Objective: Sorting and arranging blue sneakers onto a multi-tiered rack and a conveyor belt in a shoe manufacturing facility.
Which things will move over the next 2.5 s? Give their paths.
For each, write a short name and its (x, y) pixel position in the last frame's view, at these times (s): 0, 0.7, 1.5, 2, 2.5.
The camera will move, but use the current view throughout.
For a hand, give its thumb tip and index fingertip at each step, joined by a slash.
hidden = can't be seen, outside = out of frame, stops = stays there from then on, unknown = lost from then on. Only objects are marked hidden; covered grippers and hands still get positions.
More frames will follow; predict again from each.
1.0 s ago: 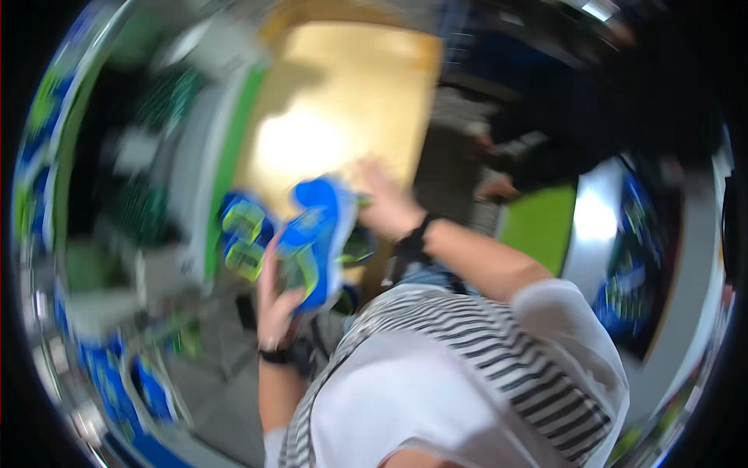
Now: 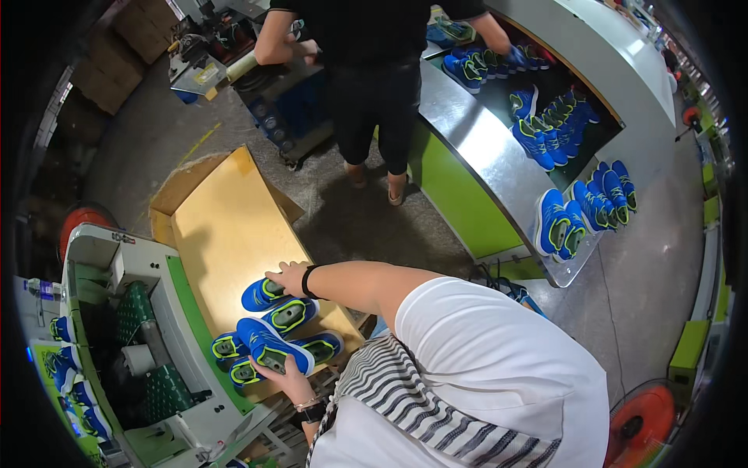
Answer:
blue sneaker with lime collar: hidden (176, 224) (176, 224) (176, 224) (184, 242)
left hand: (286, 358)/(251, 355) (291, 361)/(253, 359) (300, 345)/(258, 347) (304, 358)/(269, 357) (294, 360)/(267, 364)
right hand: (287, 294)/(267, 275) (288, 300)/(267, 279) (298, 279)/(276, 260) (214, 243)/(218, 219) (184, 234)/(187, 213)

